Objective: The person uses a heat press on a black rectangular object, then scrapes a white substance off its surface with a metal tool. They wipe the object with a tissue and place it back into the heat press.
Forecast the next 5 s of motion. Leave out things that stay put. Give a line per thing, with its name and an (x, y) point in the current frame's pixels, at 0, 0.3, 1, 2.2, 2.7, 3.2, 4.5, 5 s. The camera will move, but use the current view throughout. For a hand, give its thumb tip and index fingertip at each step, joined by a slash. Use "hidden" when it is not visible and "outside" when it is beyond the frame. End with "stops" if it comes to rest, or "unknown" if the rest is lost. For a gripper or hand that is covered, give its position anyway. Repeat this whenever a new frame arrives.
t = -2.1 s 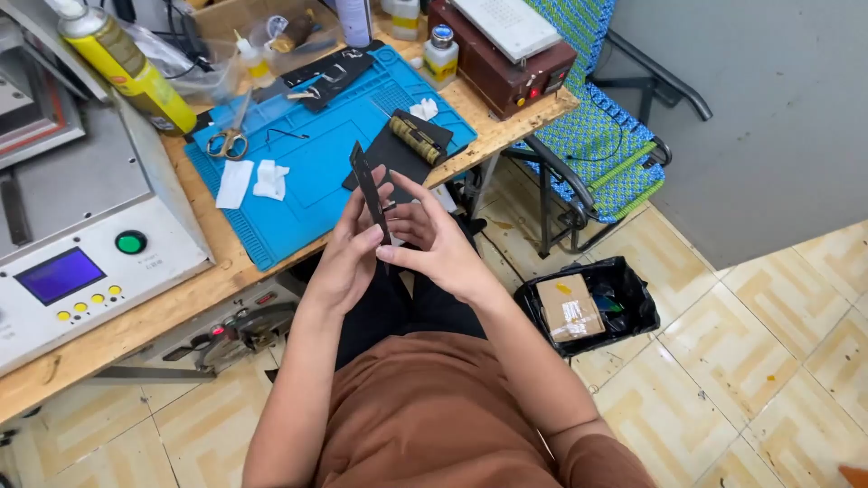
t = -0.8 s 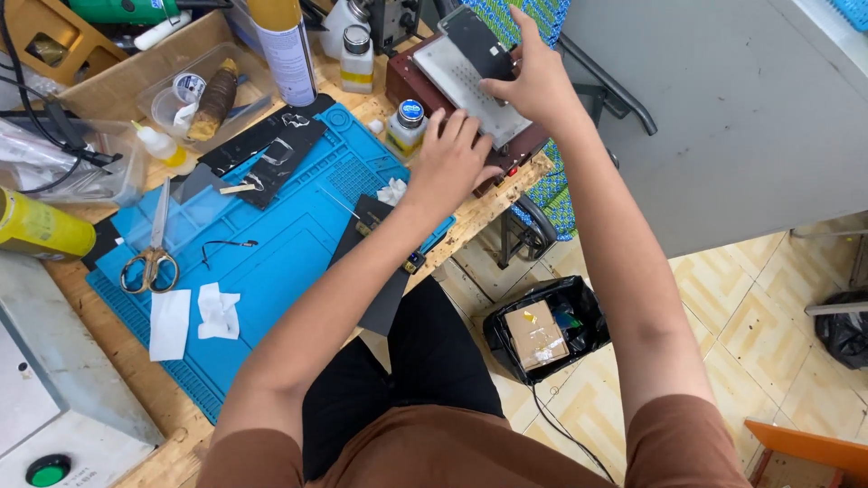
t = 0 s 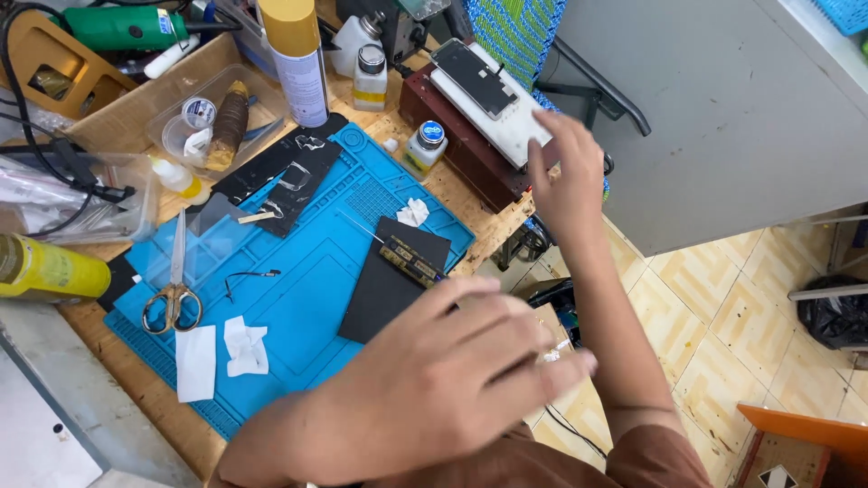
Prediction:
black phone screen panel: (473, 77) (462, 66) (443, 64) (460, 69) (456, 63) hidden (446, 66) (441, 69)
left hand: (556, 362)/(580, 355) outside/(511, 472) (507, 314)/(505, 329) (336, 468)/(418, 458) unknown
right hand: (530, 140)/(530, 111) (468, 129)/(475, 84) (449, 121)/(462, 86) stops

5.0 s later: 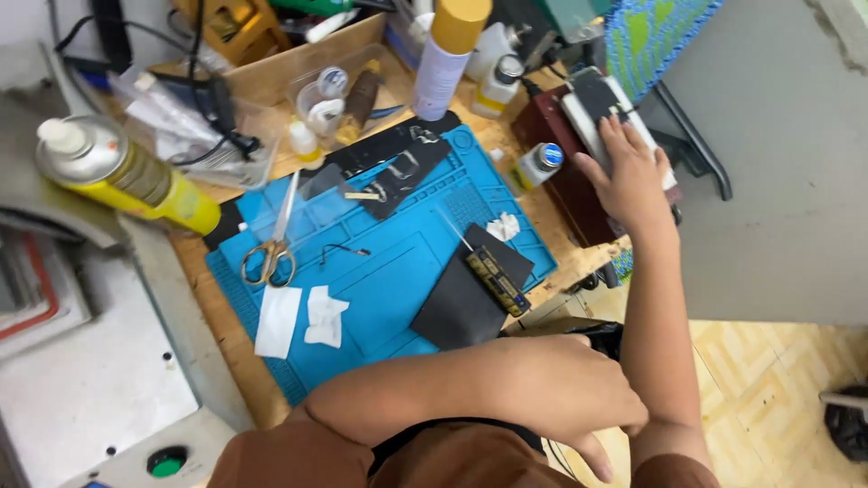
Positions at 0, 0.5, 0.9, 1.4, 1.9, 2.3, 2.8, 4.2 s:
left hand: (606, 481)/(611, 438) (598, 453)/(585, 403) (595, 434)/(580, 388) (597, 427)/(574, 385) (595, 421)/(573, 379) (593, 420)/(573, 377) (592, 416)/(574, 374) (592, 409)/(578, 370)
right hand: (578, 156)/(599, 122) (580, 145)/(605, 109) (568, 141)/(603, 111) stops

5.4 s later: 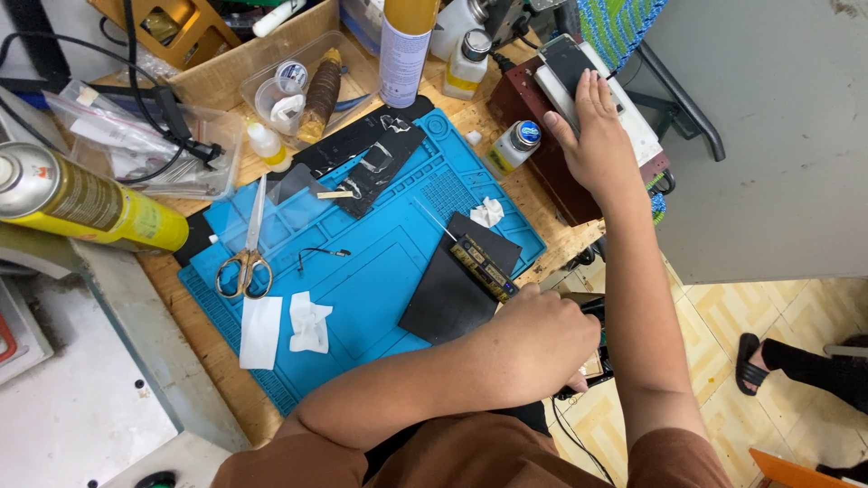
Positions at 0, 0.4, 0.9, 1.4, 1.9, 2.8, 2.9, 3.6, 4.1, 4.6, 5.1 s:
left hand: (585, 387)/(567, 353) (583, 386)/(564, 337) (584, 388)/(566, 336) (582, 387)/(562, 338) (583, 387)/(563, 336) stops
right hand: (550, 113)/(585, 71) (580, 110)/(608, 73) (567, 128)/(594, 91) (568, 129)/(593, 87) (568, 123)/(586, 85) (566, 118)/(591, 78) (567, 117)/(593, 76) (568, 116)/(593, 77) (567, 117)/(595, 76) (559, 123)/(591, 85) (557, 126)/(587, 84)

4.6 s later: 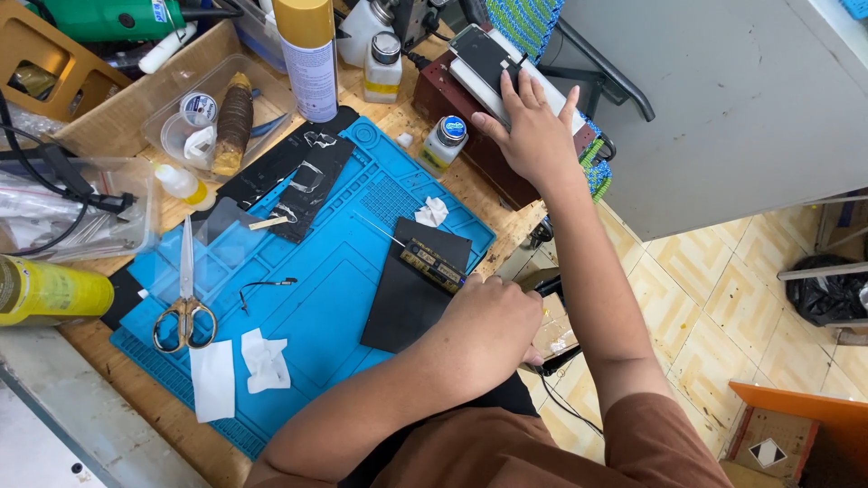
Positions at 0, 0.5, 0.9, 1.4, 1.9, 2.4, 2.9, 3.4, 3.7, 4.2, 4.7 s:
black phone screen panel: (486, 58) (485, 58) (486, 59) (497, 59) (513, 65) (509, 60) (527, 47) (553, 47) (626, 98) (551, 369) (481, 396)
left hand: (546, 361)/(520, 319) (546, 363)/(522, 316) (547, 363)/(523, 316) (546, 309)/(526, 274) (459, 48)/(447, 66) (473, 51)/(469, 61) (504, 33)/(504, 38) (493, 38)/(492, 48) (510, 52)/(501, 35) (525, 364)/(503, 316) (469, 411)/(456, 409)
right hand: (478, 113)/(503, 71) (477, 117)/(499, 70) (479, 112)/(501, 68) (487, 111)/(511, 65) (524, 87)/(580, 32) (500, 88)/(556, 34) (508, 81)/(551, 23) (533, 52)/(572, 29) (627, 91)/(646, 50) (603, 395)/(510, 327) (539, 409)/(475, 373)

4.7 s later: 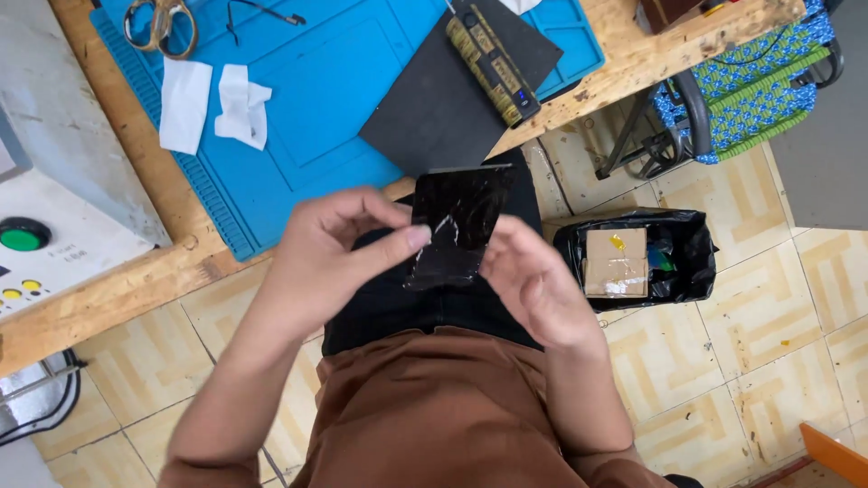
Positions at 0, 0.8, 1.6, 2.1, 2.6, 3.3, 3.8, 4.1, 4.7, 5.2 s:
black phone screen panel: (454, 228) (434, 104) (473, 87) (469, 72) (479, 75) stops
black and gold rotary tool with metal rod: (491, 65) (558, 21) (584, 225) (584, 190) (586, 165) (574, 131) (574, 138) (573, 142) (573, 156) (579, 169)
left hand: (426, 235)/(413, 229) (404, 94)/(402, 94) (460, 65)/(450, 69) (453, 105)/(472, 42) (458, 111)/(481, 32) (459, 116)/(478, 26) stops
right hand: (528, 275)/(466, 205) (540, 49)/(559, 14) (572, 214)/(573, 174) (563, 178)/(554, 130) (560, 150)/(539, 99) (545, 119)/(520, 75) (544, 126)/(518, 82) (544, 130)/(516, 87) (543, 147)/(515, 108) (547, 160)/(521, 121)

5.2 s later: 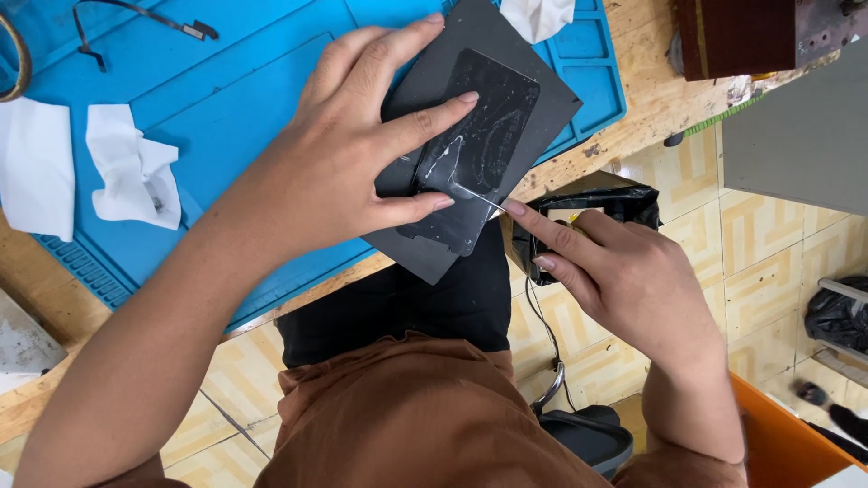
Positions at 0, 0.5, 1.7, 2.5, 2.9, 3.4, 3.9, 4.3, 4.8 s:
black phone screen panel: (469, 150) (468, 150) (484, 133) stops
black and gold rotary tool with metal rod: (572, 244) (576, 255) (583, 312) (593, 243) (589, 245) (584, 252) (579, 257) (576, 262) (576, 267)
left hand: (443, 197)/(473, 100) (441, 193)/(472, 97) (495, 283)/(511, 224) (438, 165)/(401, 160) (443, 197)/(408, 175) stops
right hand: (545, 255)/(518, 206) (550, 264)/(525, 217) (551, 311)/(532, 249) (570, 246)/(551, 200) (568, 245)/(550, 198) (560, 255)/(545, 207) (556, 260)/(540, 210) (555, 266)/(536, 216) (552, 273)/(534, 222)

